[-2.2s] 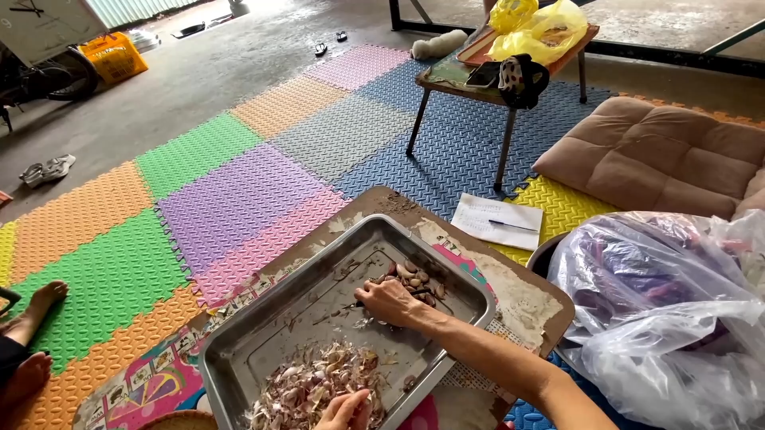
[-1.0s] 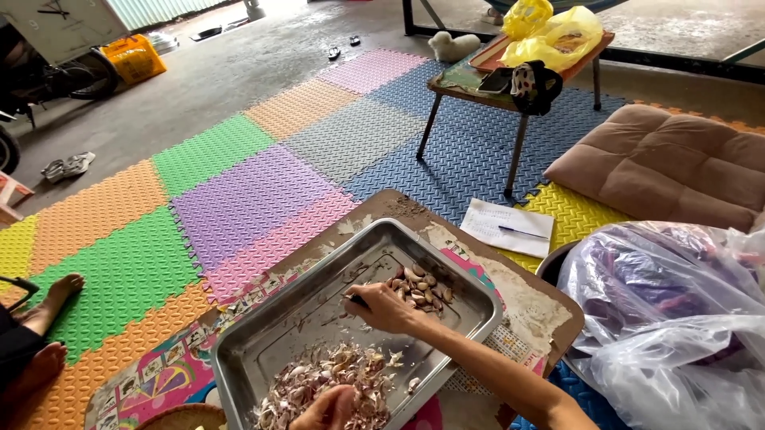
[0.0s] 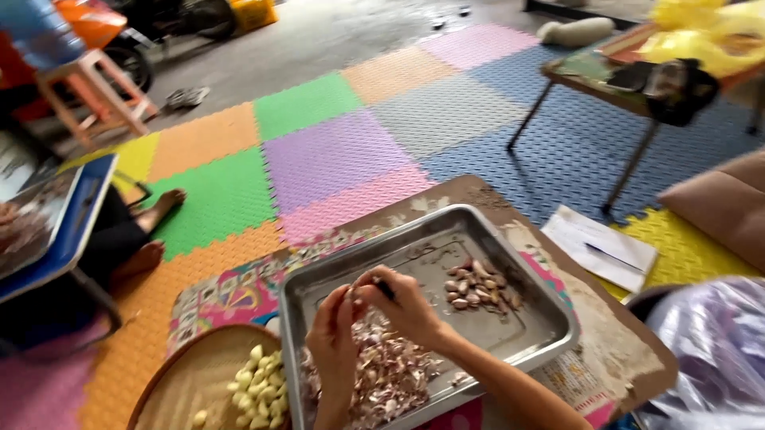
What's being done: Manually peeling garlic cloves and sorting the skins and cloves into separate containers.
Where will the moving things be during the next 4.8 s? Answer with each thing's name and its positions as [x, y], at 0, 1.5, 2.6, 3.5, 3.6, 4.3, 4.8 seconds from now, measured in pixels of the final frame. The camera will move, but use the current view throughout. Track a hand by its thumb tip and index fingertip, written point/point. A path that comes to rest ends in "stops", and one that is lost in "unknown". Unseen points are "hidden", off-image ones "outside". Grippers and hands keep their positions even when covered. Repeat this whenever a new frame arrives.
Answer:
small black-handled knife: [384, 288] [365, 301] [363, 300] [363, 299] [365, 299] [363, 302] [370, 296]
right hand: [359, 297]/[356, 289] [373, 306]/[355, 282] [370, 311]/[353, 284] [373, 299]/[354, 281] [373, 300]/[356, 281] [368, 307]/[355, 285] [376, 291]/[363, 280]

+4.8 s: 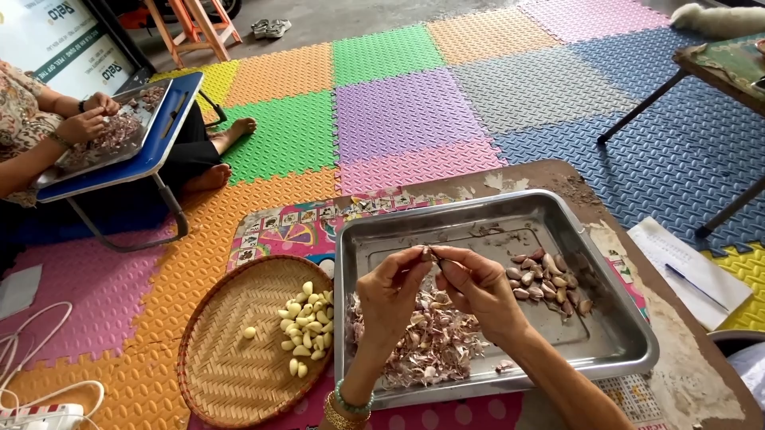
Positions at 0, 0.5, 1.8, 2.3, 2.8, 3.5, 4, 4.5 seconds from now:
small black-handled knife: [442, 269] [457, 266] [446, 271] [444, 272] [457, 265] [474, 280] [487, 292] [472, 312]
garlic clove: [427, 252] [415, 248] [429, 256] [426, 254] [421, 256] [428, 259] [433, 264] [420, 271]
left hand: [427, 264]/[421, 251] [415, 258]/[412, 243] [429, 266]/[424, 251] [427, 267]/[423, 250] [423, 268]/[416, 253] [428, 276]/[421, 254] [427, 280]/[422, 262] [417, 285]/[413, 267]
right hand: [449, 265]/[437, 251] [465, 261]/[449, 237] [458, 266]/[442, 252] [455, 273]/[441, 245] [468, 262]/[453, 242] [453, 286]/[438, 258] [454, 284]/[442, 261] [456, 286]/[435, 263]

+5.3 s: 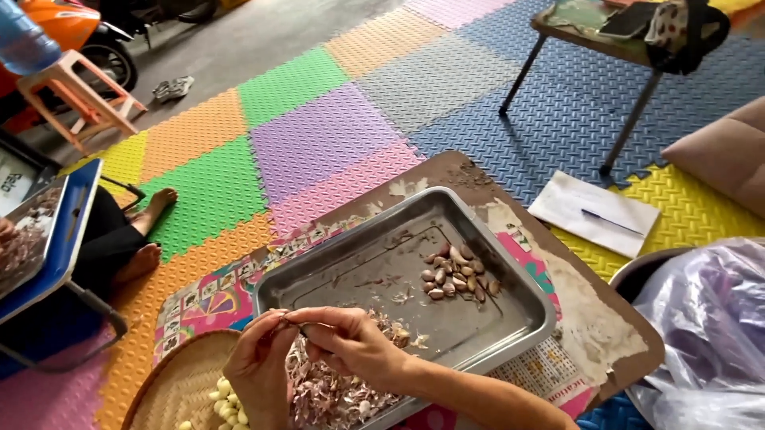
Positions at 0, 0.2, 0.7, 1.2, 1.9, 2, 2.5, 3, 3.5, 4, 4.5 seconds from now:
small black-handled knife: [313, 334] [331, 349] [323, 357] [336, 340] [309, 342] [309, 339] [335, 349] [320, 320] [311, 333] [312, 331] [340, 349]
garlic clove: [287, 320] [287, 314] [272, 313] [254, 309] [282, 320] [281, 320] [286, 320] [280, 324] [288, 322] stops
left hand: [291, 334]/[277, 320] [290, 329]/[273, 316] [267, 323]/[257, 305] [250, 322]/[246, 302] [295, 340]/[271, 326] [293, 342]/[271, 327] [289, 335]/[276, 317] [285, 338]/[268, 316] [292, 337]/[275, 323] [290, 339]/[276, 327] [290, 335]/[279, 319]
right hand: [311, 333]/[290, 317] [314, 330]/[292, 310] [303, 330]/[279, 308] [327, 315]/[303, 287] [314, 343]/[290, 309] [316, 341]/[292, 317] [326, 330]/[303, 310] [327, 321]/[305, 304] [321, 339]/[292, 319] [323, 335]/[297, 318] [328, 326]/[307, 305]

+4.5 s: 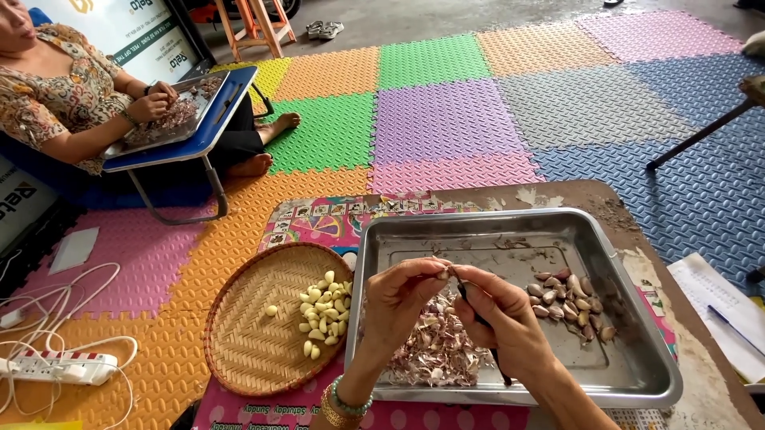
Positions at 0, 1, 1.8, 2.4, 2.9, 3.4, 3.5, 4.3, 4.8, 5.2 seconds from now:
small black-handled knife: [478, 319] [458, 292] [464, 290] [463, 292] [461, 294] [460, 291] [459, 290] [467, 286] [473, 288] [464, 285]
left hand: [444, 287]/[443, 268] [441, 287]/[437, 262] [440, 285]/[436, 262] [438, 291]/[433, 266] [444, 296]/[439, 268] [441, 292]/[438, 270] [442, 293]/[437, 269] [441, 285]/[435, 264] [436, 281]/[429, 257] [442, 281]/[433, 257]

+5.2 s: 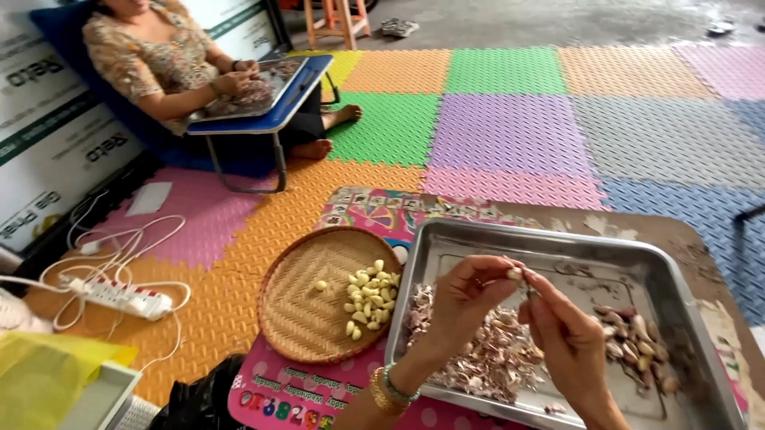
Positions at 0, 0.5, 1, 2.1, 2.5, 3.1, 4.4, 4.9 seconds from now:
small black-handled knife: [531, 299] [535, 293] [544, 289] [579, 307] [569, 315] [593, 319] [517, 302] [509, 304]
garlic clove: [514, 274] [513, 274] [508, 271] [519, 274] [531, 290] hidden [482, 289] [480, 292]
left hand: [512, 290]/[507, 264] [514, 292]/[506, 264] [511, 288]/[510, 260] [513, 289]/[519, 264] [519, 298]/[521, 279] [510, 284]/[514, 274] [472, 296]/[474, 291] [468, 297]/[482, 288]
right hand: [534, 310]/[531, 279] [539, 304]/[534, 276] [549, 297]/[545, 267] [551, 298]/[553, 300] [536, 314]/[543, 279] [558, 299]/[569, 280] [485, 301]/[495, 285] [482, 304]/[488, 290]

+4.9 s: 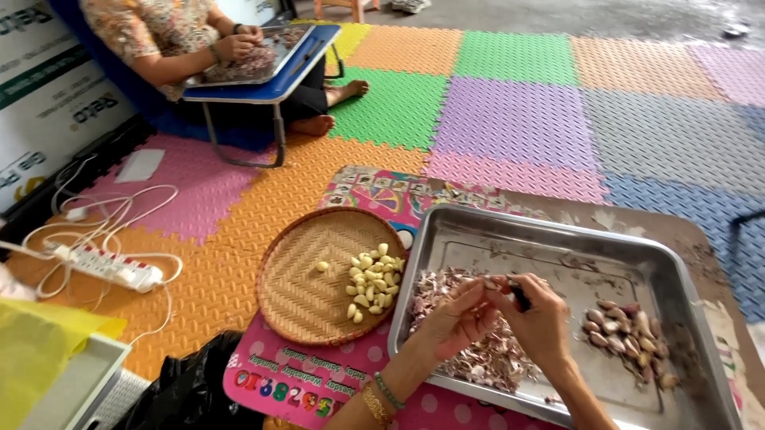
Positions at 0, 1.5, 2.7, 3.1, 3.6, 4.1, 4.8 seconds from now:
garlic clove: [491, 284] [498, 302] [501, 307] stops
left hand: [479, 288]/[493, 280] [486, 299]/[497, 297] [494, 312]/[499, 298] [487, 304]/[498, 292] stops
right hand: [491, 296]/[498, 282] [513, 327]/[508, 301] [516, 335]/[508, 307] [528, 325]/[518, 301] [513, 339]/[507, 308] stops

